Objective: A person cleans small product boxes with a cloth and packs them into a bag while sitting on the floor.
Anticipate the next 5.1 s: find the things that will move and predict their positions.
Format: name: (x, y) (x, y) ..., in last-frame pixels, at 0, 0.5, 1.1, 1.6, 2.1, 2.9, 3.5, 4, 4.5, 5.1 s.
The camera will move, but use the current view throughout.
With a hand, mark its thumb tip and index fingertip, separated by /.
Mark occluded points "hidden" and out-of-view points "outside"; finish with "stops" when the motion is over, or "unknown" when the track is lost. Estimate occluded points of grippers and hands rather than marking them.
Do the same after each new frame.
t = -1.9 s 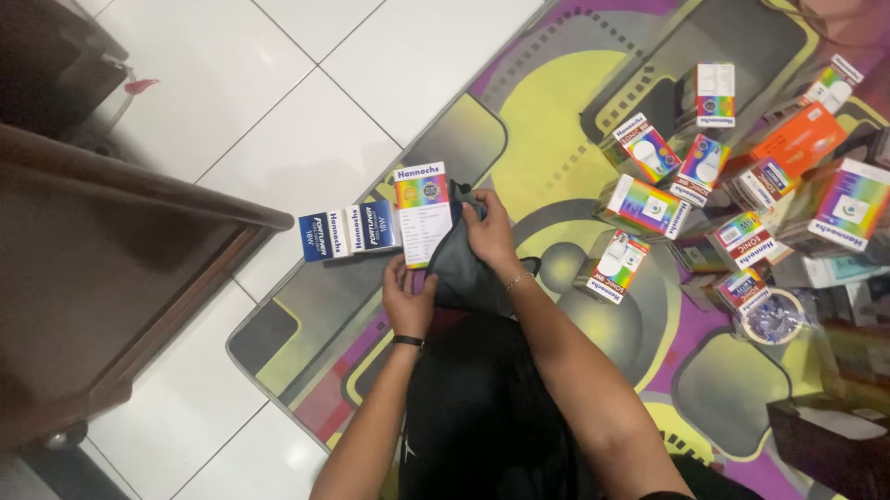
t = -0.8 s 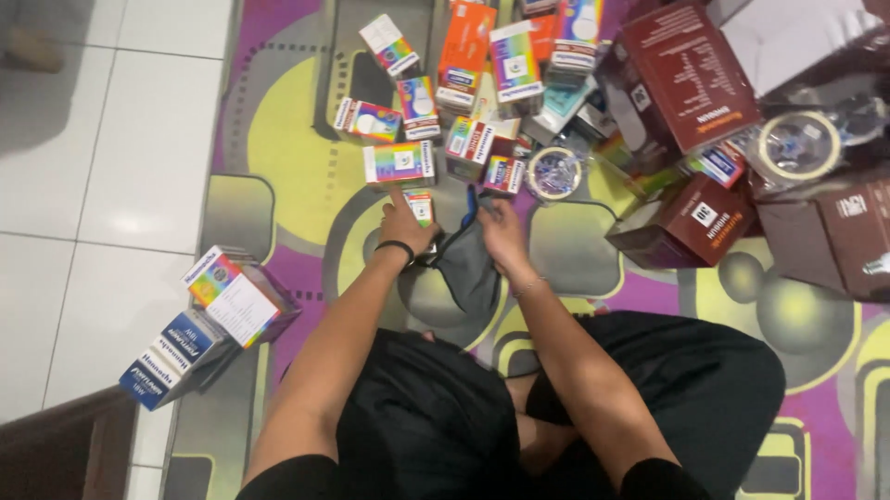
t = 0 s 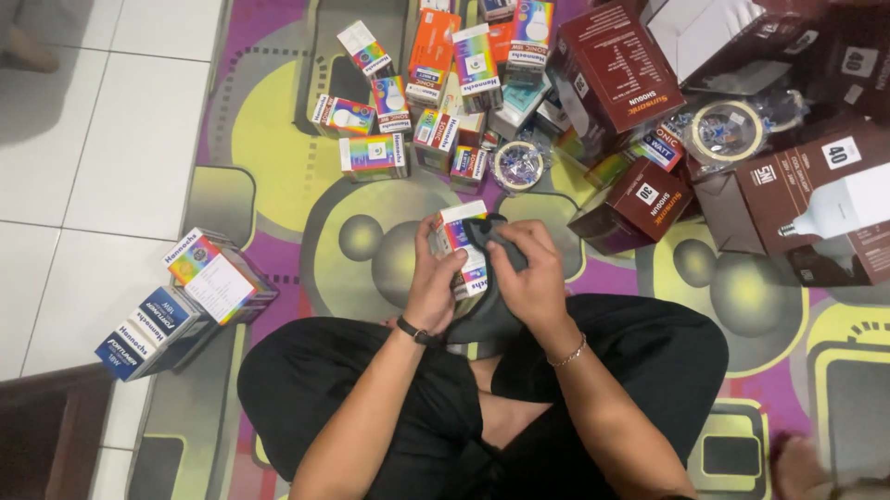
rainbow Hannochs Sonic 9W bulb box: (460, 247) (468, 269) (458, 257) (454, 252) (459, 263) (454, 258) (454, 265) (459, 268) (470, 278) (473, 274)
dark grey and blue cloth: (494, 289) (495, 282) (478, 270) (482, 292) (491, 280) (479, 281) (486, 291) (471, 282) (503, 272) (483, 276)
left hand: (463, 250)/(432, 218) (484, 271)/(455, 215) (469, 270)/(439, 211) (463, 269)/(427, 210) (476, 284)/(441, 217) (472, 283)/(430, 212) (473, 275)/(437, 208) (453, 258)/(441, 218) (495, 311)/(454, 219) (510, 333)/(458, 227)
right hand: (491, 242)/(494, 231) (498, 242)/(498, 229) (484, 262)/(480, 242) (490, 260)/(489, 243) (497, 246)/(495, 231) (481, 278)/(477, 261) (495, 253)/(490, 237) (477, 272)/(476, 245) (502, 261)/(503, 234) (490, 273)/(477, 258)

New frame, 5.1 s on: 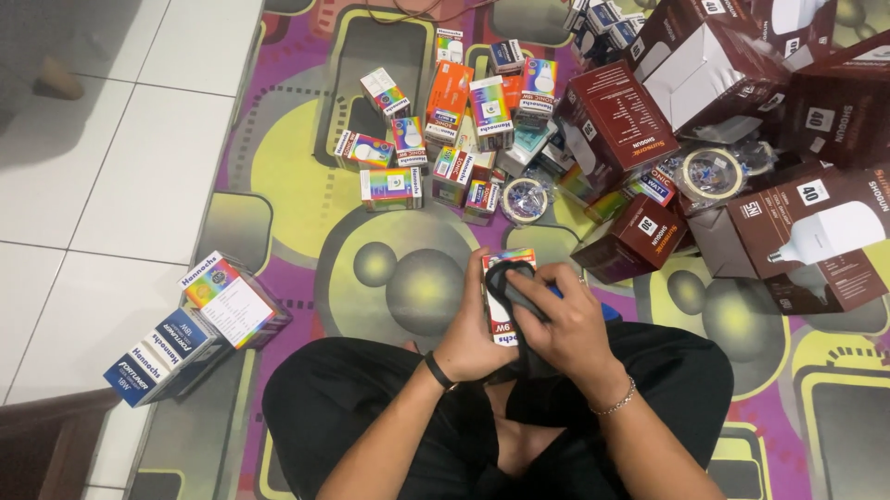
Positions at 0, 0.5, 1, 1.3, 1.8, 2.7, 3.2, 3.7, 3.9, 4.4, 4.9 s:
rainbow Hannochs Sonic 9W bulb box: (508, 293) (500, 274) (489, 270) (500, 300) (498, 299) (487, 276) (508, 302) (499, 290) (520, 290) (504, 289) (507, 293)
dark grey and blue cloth: (515, 296) (497, 298) (486, 302) (501, 263) (504, 263) (514, 294) (539, 297) (552, 318) (563, 314) (542, 327) (535, 330)
left hand: (543, 349)/(489, 251) (521, 332)/(474, 235) (509, 320)/(460, 227) (521, 333)/(488, 235) (515, 334)/(482, 239) (508, 314)/(456, 230) (533, 359)/(497, 242) (509, 322)/(492, 265) (524, 339)/(496, 260) (498, 311)/(498, 258) (507, 306)/(503, 262)
right hand: (520, 294)/(510, 279) (502, 304)/(493, 293) (501, 308)/(486, 296) (510, 271)/(498, 255) (513, 270)/(504, 254) (524, 281)/(512, 265) (545, 265)/(538, 248) (576, 258)/(582, 246) (583, 257)/(590, 245) (543, 295)/(534, 277) (548, 275)/(542, 256)

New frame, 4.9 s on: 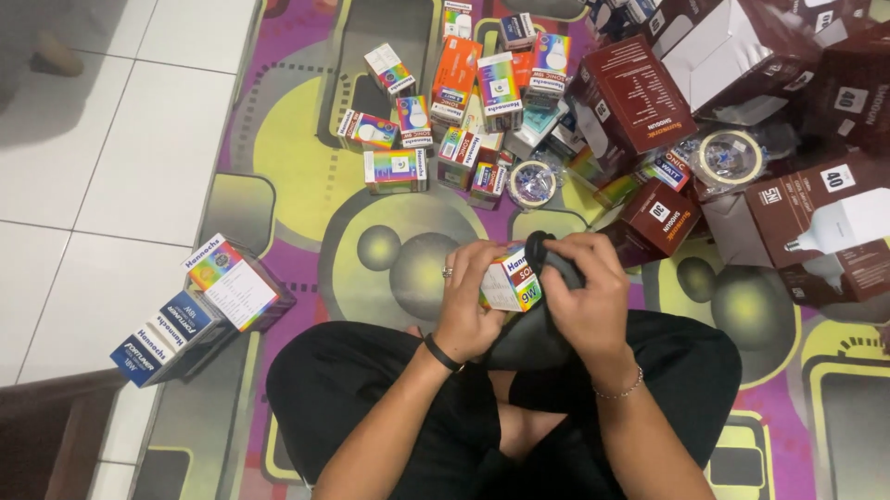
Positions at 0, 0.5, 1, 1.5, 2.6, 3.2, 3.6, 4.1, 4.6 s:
rainbow Hannochs Sonic 9W bulb box: (510, 281) (506, 282) (507, 286) (510, 284) (504, 268) (510, 277) (520, 280) (510, 258) (505, 268)
dark grey and blue cloth: (538, 319) (534, 304) (538, 290) (533, 287) (533, 342) (528, 337) (537, 344) (572, 306) (537, 301)
left hand: (510, 294)/(507, 249) (503, 293)/(507, 250) (506, 298)/(511, 253) (505, 296)/(511, 255) (503, 293)/(492, 242) (480, 286)/(497, 237) (505, 284)/(513, 245) (521, 315)/(468, 230) (510, 316)/(474, 226)
right hand: (553, 263)/(547, 244) (543, 267)/(534, 250) (540, 275)/(532, 259) (536, 287)/(524, 269) (550, 290)/(550, 274) (557, 277)/(556, 268) (579, 278)/(582, 269) (606, 252)/(621, 234) (537, 268)/(535, 252)

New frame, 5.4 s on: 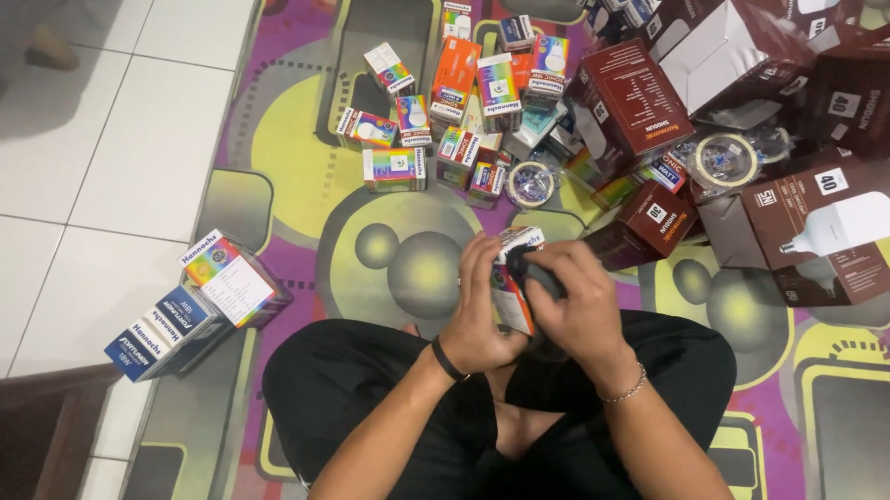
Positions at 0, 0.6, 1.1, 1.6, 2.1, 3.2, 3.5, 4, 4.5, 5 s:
rainbow Hannochs Sonic 9W bulb box: (515, 279) (515, 281) (507, 271) (501, 267) (502, 268) (530, 286) (512, 276) (510, 288) (506, 284) (502, 285)
dark grey and blue cloth: (534, 281) (549, 310) (542, 310) (534, 320) (534, 313) (512, 384) (532, 348) (542, 282) (535, 298) (527, 286)
left hand: (523, 319)/(500, 246) (522, 317)/(504, 246) (513, 314)/(485, 232) (510, 311)/(478, 228) (512, 311)/(483, 227) (540, 342)/(485, 234) (527, 335)/(476, 219) (535, 331)/(507, 239) (526, 326)/(498, 235) (512, 331)/(499, 233)
right hand: (529, 274)/(526, 257) (551, 248)/(545, 233) (550, 264)/(543, 247) (541, 268)/(532, 250) (538, 270)/(532, 251) (566, 258)/(562, 246) (551, 262)/(550, 249) (539, 262)/(542, 245) (535, 258)/(534, 241) (528, 258)/(524, 244)

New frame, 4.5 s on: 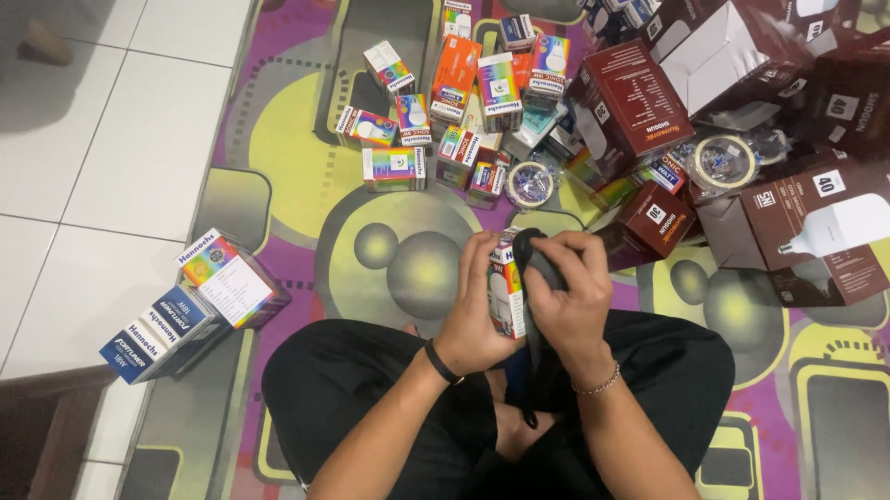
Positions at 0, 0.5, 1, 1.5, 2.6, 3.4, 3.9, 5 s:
rainbow Hannochs Sonic 9W bulb box: (508, 285) (504, 285) (499, 279) (506, 285) (502, 271) (499, 262) (492, 250) (508, 260)
dark grey and blue cloth: (537, 299) (529, 287) (527, 262) (534, 264) (545, 286) (537, 274) (529, 288) (531, 274)
left hand: (527, 326)/(500, 235) (513, 331)/(501, 233) (508, 323)/(485, 225) (521, 330)/(497, 233) (505, 301)/(451, 221) (508, 302)/(465, 219) (508, 311)/(453, 216) (517, 319)/(485, 222)
right hand: (537, 258)/(535, 242) (529, 259)/(525, 244) (533, 253)/(528, 237) (539, 248)/(534, 233) (549, 251)/(552, 238) (537, 258)/(539, 242) (534, 281)/(532, 266) (531, 271)/(530, 254)

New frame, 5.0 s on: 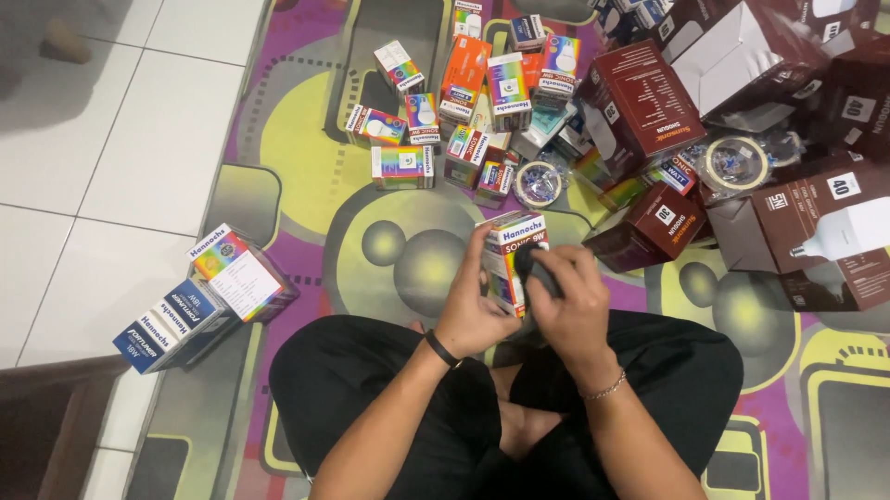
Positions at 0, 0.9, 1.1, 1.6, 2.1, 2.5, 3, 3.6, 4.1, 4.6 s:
rainbow Hannochs Sonic 9W bulb box: (513, 260) (498, 248) (502, 262) (493, 251) (502, 248) (510, 258) (502, 262) (511, 264) (508, 261) (505, 257)
dark grey and blue cloth: (535, 274) (500, 290) (535, 272) (518, 276) (491, 287) (565, 326) (525, 264) (533, 273) (538, 273) (532, 281)
left hand: (522, 319)/(490, 221) (515, 307)/(470, 212) (511, 317)/(480, 216) (504, 306)/(469, 210) (521, 312)/(480, 217) (519, 294)/(475, 220) (498, 288)/(491, 230) (501, 284)/(504, 237) (492, 281)/(500, 235) (493, 277)/(497, 233)
right hand: (535, 271)/(535, 254) (506, 287)/(500, 274) (536, 258)/(535, 244) (518, 270)/(517, 255) (493, 288)/(491, 275) (618, 251)/(616, 249) (521, 260)/(521, 247) (535, 261)/(536, 245) (544, 260)/(543, 245) (543, 256)/(541, 242)

